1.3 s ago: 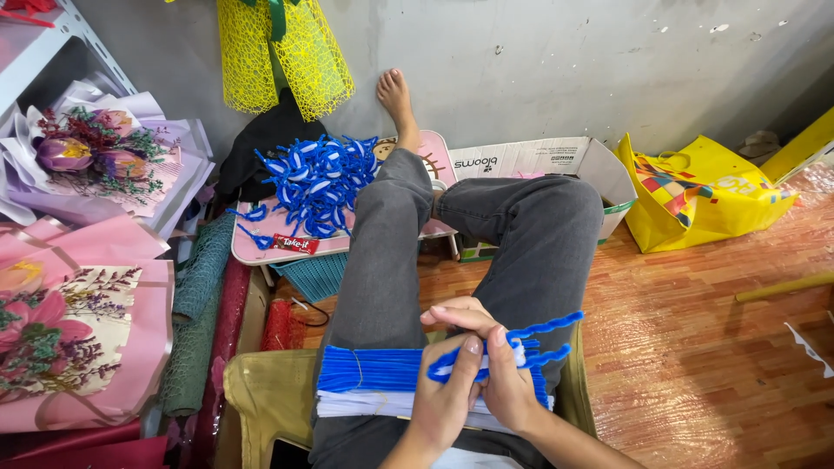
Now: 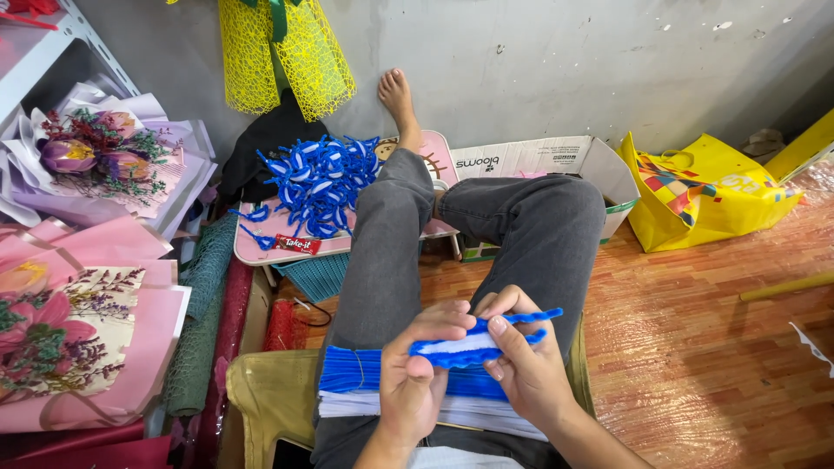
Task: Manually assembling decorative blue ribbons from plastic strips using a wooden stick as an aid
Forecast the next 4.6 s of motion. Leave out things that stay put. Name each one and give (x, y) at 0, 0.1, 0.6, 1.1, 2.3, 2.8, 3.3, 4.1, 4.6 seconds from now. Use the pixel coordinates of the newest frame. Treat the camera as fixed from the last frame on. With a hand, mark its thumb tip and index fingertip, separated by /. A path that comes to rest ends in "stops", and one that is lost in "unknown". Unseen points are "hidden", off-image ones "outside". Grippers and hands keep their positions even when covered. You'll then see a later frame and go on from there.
blue and white pipe-cleaner petal: (474, 344) (474, 345) (476, 348) (478, 352) (471, 331) (471, 332) (464, 336) (444, 328) (458, 329)
left hand: (417, 366)/(464, 338) (419, 368)/(462, 345) (422, 381)/(471, 337) (420, 379)/(471, 365) (435, 320)/(451, 307) (442, 322)/(456, 311) (453, 326)/(465, 322) (431, 313)/(441, 317) (454, 319)/(457, 332)
right hand: (491, 318)/(490, 325) (490, 318)/(490, 325) (497, 320)/(493, 328) (488, 324)/(490, 334) (481, 336)/(485, 311) (486, 322)/(491, 316) (478, 332)/(478, 329) (477, 337)/(483, 317) (467, 327)/(464, 317)

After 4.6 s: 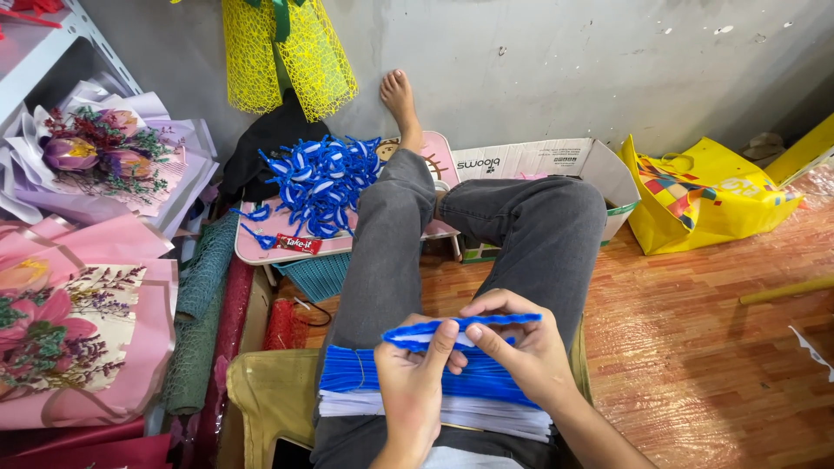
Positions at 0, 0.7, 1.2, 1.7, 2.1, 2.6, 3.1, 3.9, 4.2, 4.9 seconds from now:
left hand: (455, 320)/(458, 333) (471, 328)/(463, 339) (471, 330)/(470, 326) (468, 330)/(466, 337) (475, 331)/(469, 337) (475, 332)/(471, 335) (473, 332)/(467, 332) stops
right hand: (468, 328)/(465, 318) (482, 321)/(484, 321) (483, 329)/(489, 329) (488, 327)/(481, 330) (481, 335)/(482, 334) (478, 337)/(478, 336) (478, 336)/(475, 334) (472, 337)/(469, 333) (478, 331)/(471, 324) (471, 337)/(464, 332)

